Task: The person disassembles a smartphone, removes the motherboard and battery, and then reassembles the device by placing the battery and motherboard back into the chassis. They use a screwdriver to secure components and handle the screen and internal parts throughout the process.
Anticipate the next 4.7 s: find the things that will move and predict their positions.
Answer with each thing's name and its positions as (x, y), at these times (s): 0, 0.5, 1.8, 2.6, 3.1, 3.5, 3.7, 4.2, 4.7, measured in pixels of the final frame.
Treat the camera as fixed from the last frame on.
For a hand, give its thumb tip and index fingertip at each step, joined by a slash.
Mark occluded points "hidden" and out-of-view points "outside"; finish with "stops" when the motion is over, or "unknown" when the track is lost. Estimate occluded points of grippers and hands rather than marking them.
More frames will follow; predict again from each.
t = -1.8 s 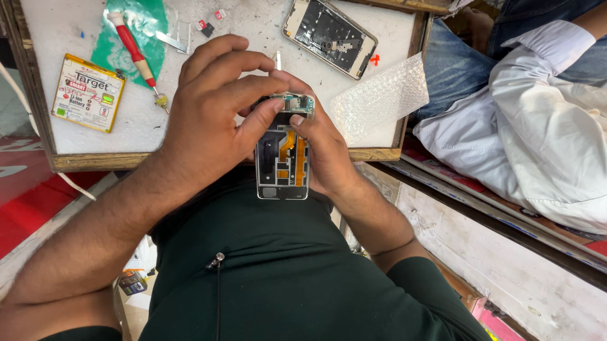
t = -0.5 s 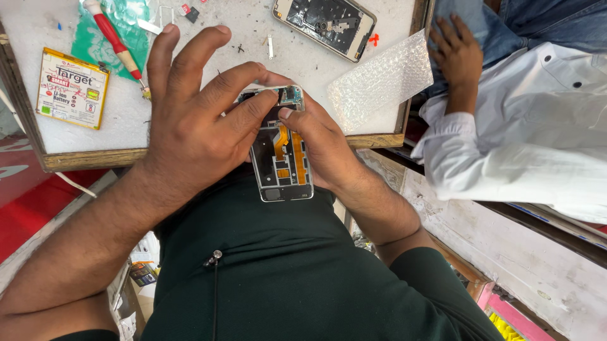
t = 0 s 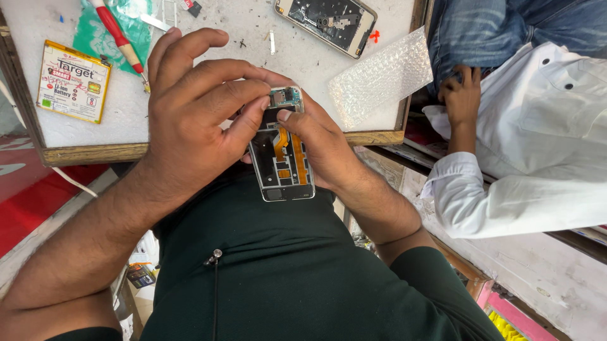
opened smartphone chassis with circuit board: (281, 144) (282, 145) (296, 145) (286, 138) (303, 100) (267, 88) (203, 58) (179, 43) (263, 109)
bubble wrap sleeve: (381, 77) (381, 77) (381, 77) (381, 77) (381, 77) (381, 77) (381, 78) (315, 114) (272, 107)
left hand: (264, 100)/(263, 93) (265, 105)/(264, 93) (278, 118)/(281, 104) (283, 106)/(285, 96) (271, 109)/(270, 75) (225, 109)/(230, 87) (165, 93)/(165, 64) (139, 85)/(137, 52) (239, 94)/(247, 82)
right hand: (286, 112)/(260, 77) (284, 113)/(257, 73) (295, 119)/(277, 76) (285, 125)/(276, 67) (314, 82)/(318, 21) (377, 63)/(386, 28) (403, 72)/(434, 38) (366, 100)/(378, 72) (325, 100)/(322, 81)

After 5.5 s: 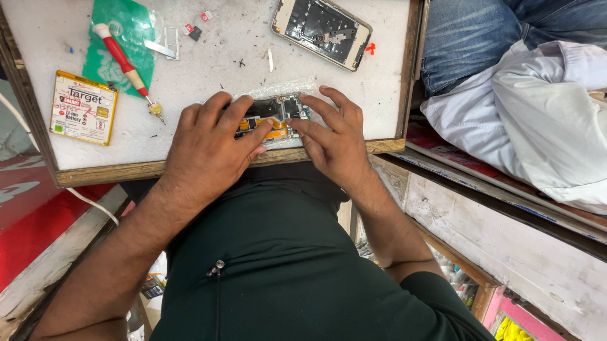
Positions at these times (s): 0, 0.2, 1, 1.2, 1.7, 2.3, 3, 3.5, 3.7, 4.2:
white and yellow Target battery: (83, 108) (83, 108) (83, 108) (83, 108) (83, 108) (83, 108) (83, 117) (257, 117) stops
left hand: (263, 155)/(267, 126) (265, 156)/(271, 124) (266, 158)/(276, 126) (268, 158)/(279, 125) (272, 151)/(281, 121) (248, 131)/(240, 94) (114, 139)/(82, 108) (257, 138)/(270, 110) (255, 138)/(264, 109) (260, 136)/(270, 115)
right hand: (302, 134)/(291, 124) (300, 136)/(288, 127) (302, 129)/(293, 119) (302, 129)/(297, 117) (289, 146)/(294, 119) (292, 138)/(299, 113) (299, 130)/(295, 112) (302, 127)/(292, 110) (297, 126)/(290, 110) (290, 130)/(292, 112)

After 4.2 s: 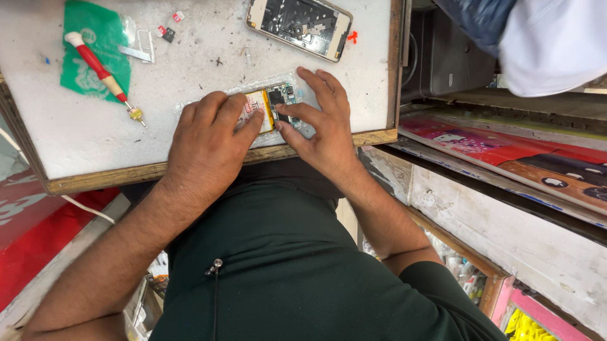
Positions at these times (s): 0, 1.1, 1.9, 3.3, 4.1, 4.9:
left hand: (249, 135)/(258, 114) (257, 137)/(271, 121) (260, 153)/(265, 121) outside (128, 79)/(73, 42) (134, 83)/(101, 57)
right hand: (280, 128)/(280, 110) (289, 120)/(284, 109) (292, 120)/(281, 106) (292, 76)/(294, 61) (294, 85)/(294, 70) (293, 93)/(292, 78)

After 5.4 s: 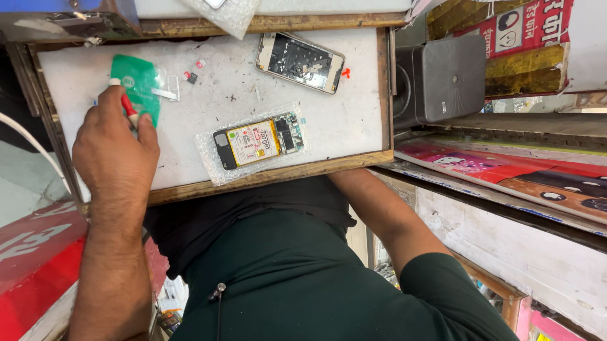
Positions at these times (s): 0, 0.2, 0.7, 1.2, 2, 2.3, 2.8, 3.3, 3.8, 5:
red and white screwdriver: (133, 116) (132, 112) (165, 109) (178, 102) (227, 65) (226, 63) (221, 74) (234, 73) (226, 76) (217, 121)
left hand: (146, 119)/(117, 91) (139, 122)/(101, 83) (172, 112)/(146, 100) (189, 101)/(142, 73) (239, 69)/(208, 36) (235, 66)/(205, 33) (227, 75)/(194, 44) (240, 76)/(213, 43) (229, 80)/(200, 44) (250, 118)/(245, 114)
right hand: (299, 124)/(297, 111) (299, 125)/(297, 111) (281, 136)/(277, 122) (309, 192)/(307, 193) (285, 151)/(283, 133) (282, 151)/(282, 133) (283, 151)/(282, 134) (282, 152)/(281, 135) (282, 151)/(281, 136) (285, 149)/(286, 134)

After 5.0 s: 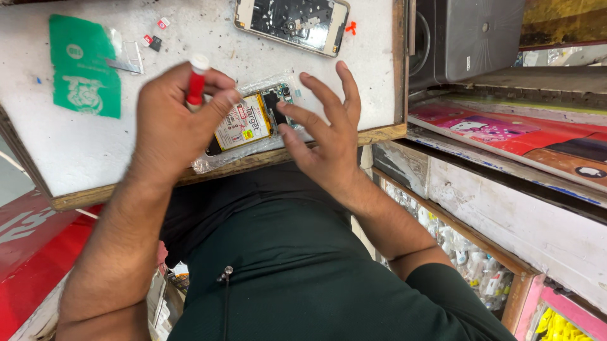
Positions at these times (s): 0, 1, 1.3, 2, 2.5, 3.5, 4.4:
red and white screwdriver: (194, 99) (239, 131) (249, 130) (253, 128) (252, 122) (179, 63) (201, 48)
left hand: (236, 92)/(230, 87) (272, 128)/(277, 106) (274, 127)/(268, 115) (269, 135)/(260, 111) (269, 123)/(257, 99) (192, 63)/(119, 27) (217, 47)/(172, 22)
right hand: (281, 126)/(280, 109) (284, 121)/(282, 108) (289, 127)/(288, 115) (285, 129)/(290, 119) (287, 129)/(286, 118) (283, 140)/(280, 129) (279, 141)/(278, 130)

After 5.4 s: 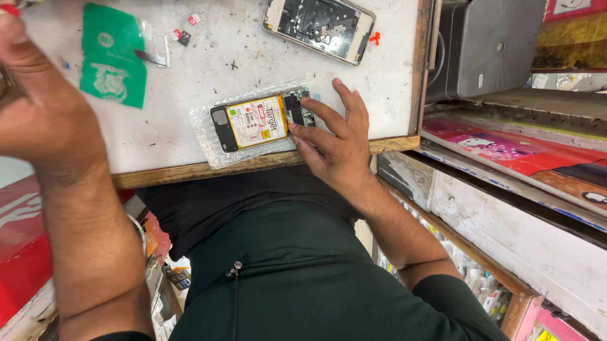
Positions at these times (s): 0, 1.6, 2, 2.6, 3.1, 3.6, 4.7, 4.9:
red and white screwdriver: (8, 11) (2, 18) (237, 53) (236, 73) (250, 100) (252, 100) hidden hidden
left hand: (14, 44)/(17, 11) (59, 12)/outside (257, 54)/(222, 19) (251, 74)/(212, 42) (264, 103)/(234, 73) (266, 103)/(235, 75) (296, 131)/(333, 120) (294, 127)/(331, 112)

